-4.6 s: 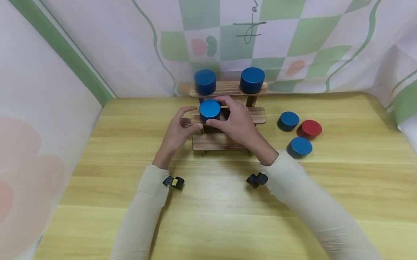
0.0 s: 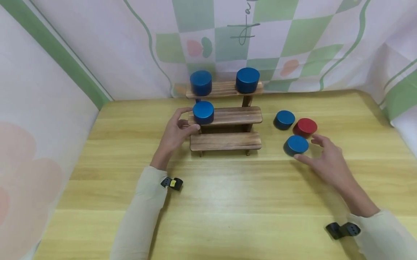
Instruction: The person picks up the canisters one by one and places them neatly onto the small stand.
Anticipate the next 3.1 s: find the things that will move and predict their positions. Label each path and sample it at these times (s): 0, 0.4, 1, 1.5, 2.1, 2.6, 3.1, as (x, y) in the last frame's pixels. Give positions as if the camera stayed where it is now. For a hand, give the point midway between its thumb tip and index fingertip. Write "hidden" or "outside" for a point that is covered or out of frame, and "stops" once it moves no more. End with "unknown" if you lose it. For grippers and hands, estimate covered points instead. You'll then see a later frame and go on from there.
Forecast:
blue round canister: (296, 146) (296, 146) (295, 146) (292, 147) (288, 128) (280, 115) (274, 112)
right hand: (312, 143) (309, 143) (301, 144) (298, 144) (296, 127) (287, 114) (281, 110)

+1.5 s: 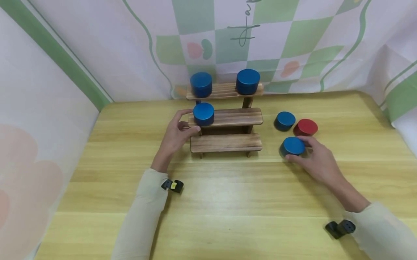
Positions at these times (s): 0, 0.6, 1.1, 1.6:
blue round canister: (293, 148) (289, 129) (280, 116) (274, 113)
right hand: (299, 145) (297, 128) (288, 115) (281, 111)

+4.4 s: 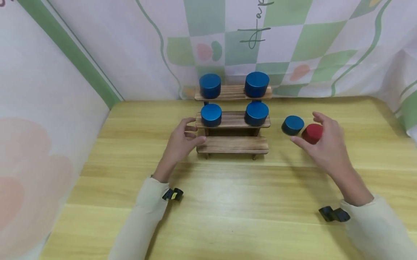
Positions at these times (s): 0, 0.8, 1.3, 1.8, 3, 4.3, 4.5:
red round canister: (313, 134) (313, 134) (313, 134) (314, 134) (306, 134) (254, 143) (246, 143)
left hand: (209, 128) (212, 140) (213, 142) stops
right hand: (312, 125) (331, 130) (327, 130) (322, 132) (314, 132) (264, 142) (256, 143)

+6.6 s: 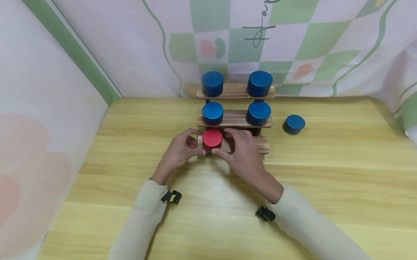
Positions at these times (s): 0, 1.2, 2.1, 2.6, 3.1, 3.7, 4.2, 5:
blue round canister: (294, 125) (294, 125) (294, 125) (294, 125) (294, 125) (294, 129) (290, 137) (266, 142)
right hand: (227, 140) (300, 133) (312, 127) (306, 124) (304, 124) (302, 126) (297, 135) (274, 140)

